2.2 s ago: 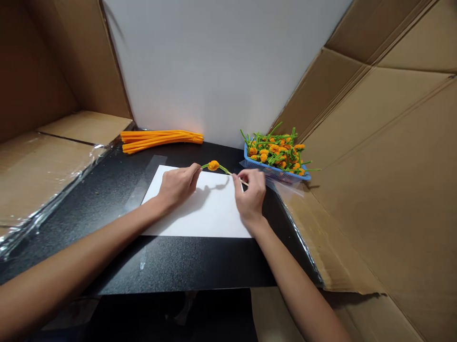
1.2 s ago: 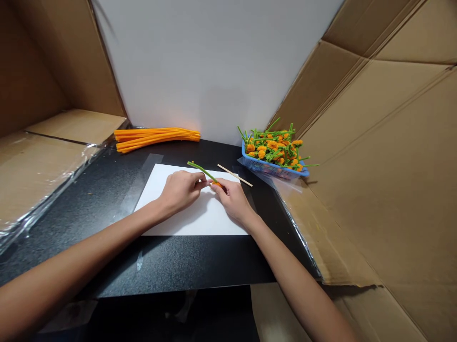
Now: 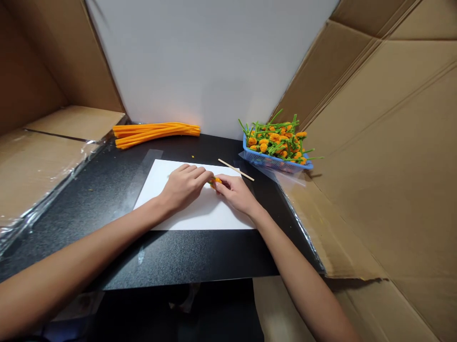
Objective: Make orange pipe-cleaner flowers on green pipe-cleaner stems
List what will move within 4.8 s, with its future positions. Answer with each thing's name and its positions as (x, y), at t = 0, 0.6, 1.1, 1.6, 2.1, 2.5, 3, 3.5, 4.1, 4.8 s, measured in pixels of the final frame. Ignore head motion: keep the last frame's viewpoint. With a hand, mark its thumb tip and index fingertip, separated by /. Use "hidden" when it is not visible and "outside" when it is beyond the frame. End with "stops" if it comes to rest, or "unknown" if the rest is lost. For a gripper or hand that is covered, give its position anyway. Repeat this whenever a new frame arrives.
left hand: (206, 177)/(211, 178) (205, 177)/(209, 182) (210, 178)/(212, 179) (209, 179)/(212, 180) (210, 180)/(213, 183) (210, 181)/(212, 183) (211, 181)/(212, 184) (208, 179)/(210, 184) (210, 181)/(208, 181) (204, 182)/(204, 187)
right hand: (213, 183)/(215, 192) (215, 178)/(213, 185) (215, 179)/(211, 177) (214, 180)/(220, 179) (213, 179)/(221, 179) (214, 178)/(219, 177) (214, 182)/(209, 180) (210, 188)/(204, 179) (217, 183)/(208, 175) (212, 183)/(210, 183)

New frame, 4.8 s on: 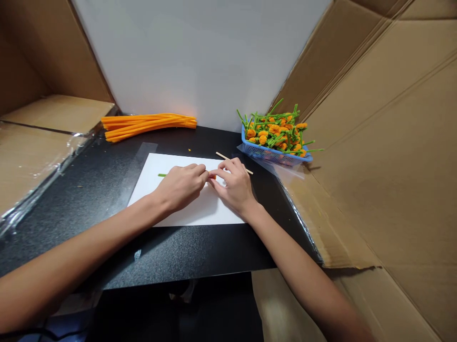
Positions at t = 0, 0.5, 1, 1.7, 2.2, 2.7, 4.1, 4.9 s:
left hand: (202, 176)/(201, 181) (196, 177)/(198, 181) (191, 172)/(193, 178) (217, 173)/(216, 167) (213, 174)/(210, 173) (213, 172)/(212, 169) stops
right hand: (210, 177)/(208, 177) (217, 174)/(216, 175) (218, 173)/(217, 174) (215, 170)/(212, 171) (214, 168)/(215, 169) (215, 168)/(209, 160) (213, 169)/(209, 168) (213, 170)/(210, 171)

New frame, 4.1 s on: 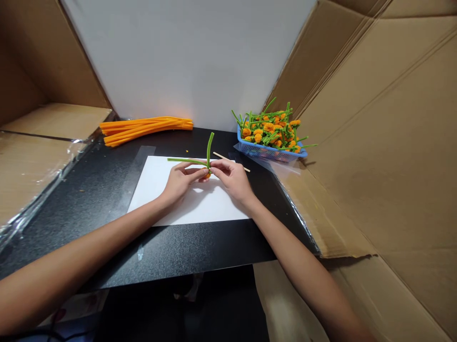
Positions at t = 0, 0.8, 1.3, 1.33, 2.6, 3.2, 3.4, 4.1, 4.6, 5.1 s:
left hand: (210, 171)/(207, 165) (210, 172)/(208, 166) (209, 173)/(206, 169) (209, 173)/(206, 168) (210, 170)/(205, 167) (213, 175)/(206, 173) (214, 178)/(206, 172) (206, 181)/(215, 181) (210, 181)/(212, 181) (211, 180)/(210, 178)
right hand: (211, 169)/(206, 167) (211, 170)/(208, 171) (210, 171)/(207, 174) (209, 171)/(207, 174) (212, 171)/(213, 174) (209, 172)/(212, 171) (209, 172)/(211, 172) (215, 167)/(211, 166) (210, 173)/(207, 170) (209, 172)/(212, 171)

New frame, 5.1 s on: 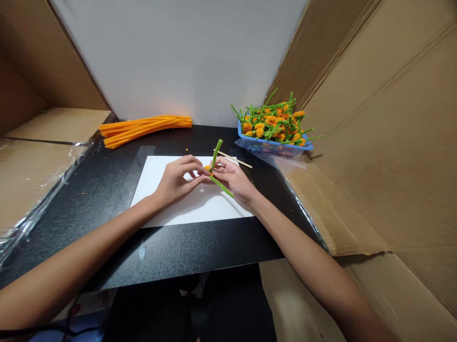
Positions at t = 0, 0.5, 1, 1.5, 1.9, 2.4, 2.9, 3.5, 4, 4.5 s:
left hand: (211, 178)/(210, 176) (209, 175)/(208, 175) (209, 175)/(207, 173) (208, 172)/(207, 169) (208, 172)/(207, 170) (206, 171)/(208, 172) (207, 174)/(209, 172) (207, 174)/(209, 171) (206, 167)/(206, 171) (206, 180)/(202, 183)
right hand: (208, 171)/(211, 169) (208, 172)/(212, 170) (205, 180)/(205, 170) (209, 170)/(207, 166) (208, 168)/(210, 168) (208, 171)/(207, 165) (208, 170)/(212, 167) (210, 169)/(211, 167) (210, 166)/(209, 168) (212, 173)/(201, 175)

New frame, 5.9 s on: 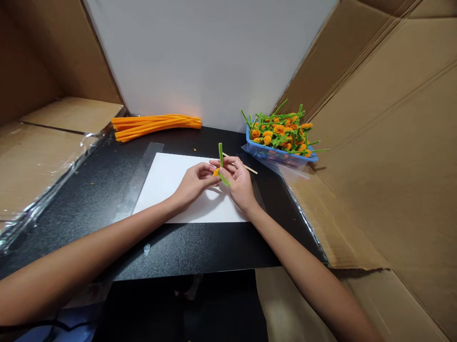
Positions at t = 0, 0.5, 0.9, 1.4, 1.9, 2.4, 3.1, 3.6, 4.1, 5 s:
left hand: (226, 178)/(218, 173) (220, 176)/(216, 170) (222, 179)/(222, 173) (218, 175)/(217, 168) (217, 174)/(216, 166) (217, 174)/(215, 168) (218, 173)/(214, 171) (219, 179)/(217, 180) stops
right hand: (219, 167)/(221, 163) (222, 169)/(214, 165) (221, 169)/(215, 167) (221, 171)/(213, 171) (223, 173)/(216, 171) (223, 175)/(214, 173) (224, 169)/(220, 173) (220, 176)/(224, 183) (221, 175)/(225, 182) (216, 175)/(223, 172)

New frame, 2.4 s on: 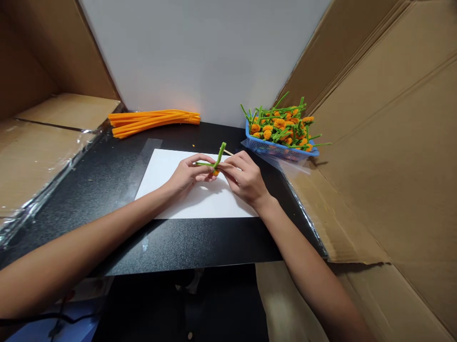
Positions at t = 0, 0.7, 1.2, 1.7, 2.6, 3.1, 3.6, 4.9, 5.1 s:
left hand: (216, 169)/(213, 163) (217, 168)/(212, 166) (218, 174)/(216, 176) (217, 174)/(216, 173) (218, 172)/(220, 167) (217, 173)/(220, 168) (219, 173)/(217, 168) (214, 170)/(221, 170) (213, 178)/(224, 180)
right hand: (222, 170)/(213, 168) (222, 164)/(218, 168) (219, 172)/(223, 178) (220, 170)/(224, 177) (215, 170)/(222, 168) (218, 172)/(221, 171) (215, 170)/(220, 170) (220, 167)/(218, 165) (220, 170)/(217, 169)

